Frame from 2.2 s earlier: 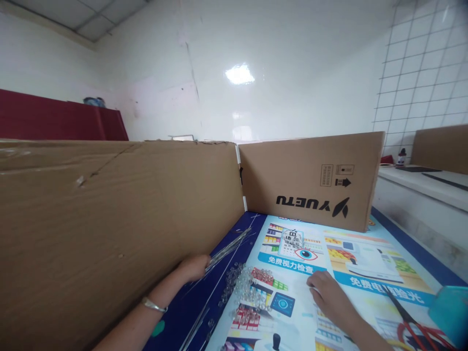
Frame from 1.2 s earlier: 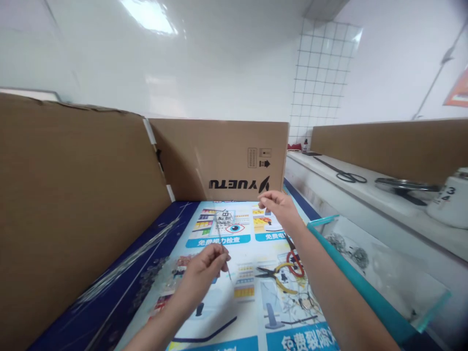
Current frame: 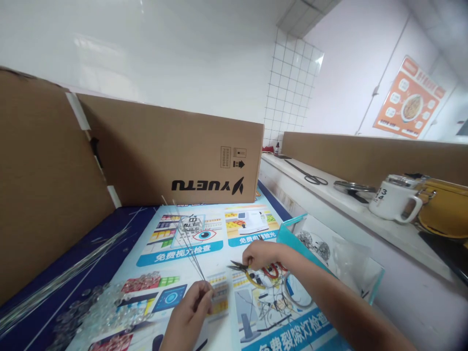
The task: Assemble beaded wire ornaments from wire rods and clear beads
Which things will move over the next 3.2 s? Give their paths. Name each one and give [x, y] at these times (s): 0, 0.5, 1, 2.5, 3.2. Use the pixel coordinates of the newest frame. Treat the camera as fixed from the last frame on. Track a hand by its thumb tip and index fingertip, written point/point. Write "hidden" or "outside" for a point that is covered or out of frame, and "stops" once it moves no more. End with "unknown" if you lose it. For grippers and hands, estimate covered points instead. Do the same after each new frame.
yellow-handled pliers: [250, 271] [234, 262] stops
right hand: [256, 268]/[248, 267] [233, 256]/[233, 251] [231, 324]/[233, 306] unknown

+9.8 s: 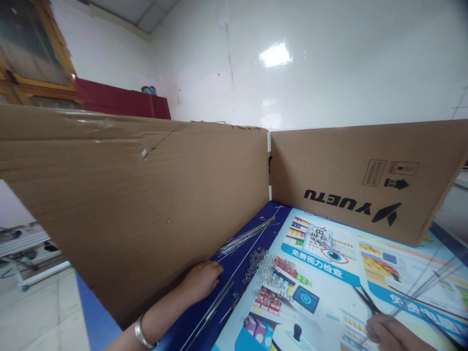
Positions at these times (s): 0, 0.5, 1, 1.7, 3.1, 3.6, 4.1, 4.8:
bunch of thin wire rods: hidden hidden hidden [408, 288] [413, 300] [398, 298] [383, 298] [390, 294]

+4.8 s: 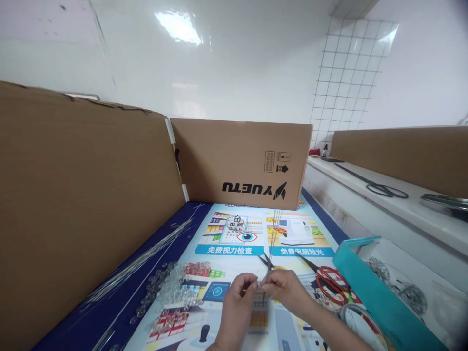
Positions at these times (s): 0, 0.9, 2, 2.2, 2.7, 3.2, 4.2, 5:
bunch of thin wire rods: [271, 250] [272, 264] [274, 248] [275, 246] [273, 242] [269, 241] [263, 231] [273, 245]
red-handled scissors: [327, 280] [327, 280] [327, 280] [321, 273] [321, 274] [299, 263] [276, 287] [275, 289]
left hand: [256, 283]/[257, 281] [268, 287]/[270, 294] [263, 280]/[261, 289] [264, 280]/[262, 291] [261, 278]/[259, 288] [258, 274]/[257, 285] [251, 266]/[250, 273] [254, 274]/[255, 280]
right hand: [266, 288]/[264, 294] [275, 293]/[279, 299] [284, 282]/[284, 270] [314, 274]/[312, 270] [322, 276]/[315, 266] [298, 267]/[289, 254] [267, 294]/[266, 292] [264, 293]/[265, 294]

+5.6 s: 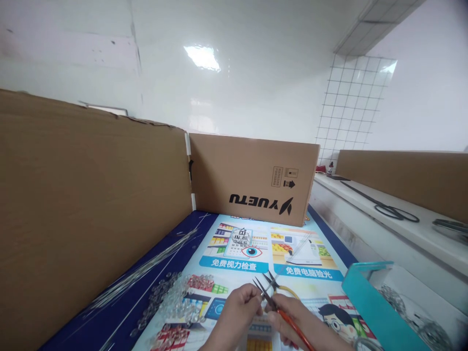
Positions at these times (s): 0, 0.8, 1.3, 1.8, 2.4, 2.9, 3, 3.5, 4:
bunch of thin wire rods: [282, 271] [273, 297] [269, 305] [267, 307] [266, 309] [261, 312] [260, 312] [249, 317] [248, 323]
red-handled scissors: [282, 314] [277, 339] [272, 342] [273, 344] [272, 344] [272, 343] [272, 341] [270, 341] [274, 349]
left hand: [262, 296]/[263, 305] [258, 327]/[256, 332] [255, 329]/[251, 343] [255, 332]/[251, 345] [253, 333]/[250, 344] [251, 333]/[247, 343] [251, 331]/[247, 342] [247, 338]/[246, 339] [249, 332]/[247, 339]
right hand: [269, 314]/[270, 319] [266, 350]/outside [257, 350]/outside outside [260, 350]/outside outside outside outside outside

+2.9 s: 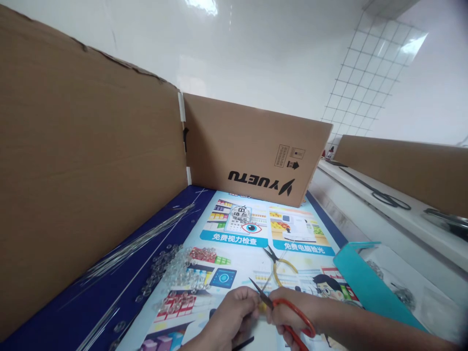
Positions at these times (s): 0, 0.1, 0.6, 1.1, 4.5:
bunch of thin wire rods: [268, 283] [267, 283] [256, 287] [256, 291] [148, 330]
red-handled scissors: [278, 308] [277, 306] [276, 306] [278, 312] [321, 270]
left hand: [260, 300]/[256, 309] [260, 299]/[256, 308] [255, 304]/[255, 305] [258, 300]/[255, 305] outside/[99, 349]
right hand: [272, 327]/[278, 334] [273, 325]/[275, 329] [273, 323]/[277, 325] [271, 327]/[274, 327] [193, 335]/[202, 303]

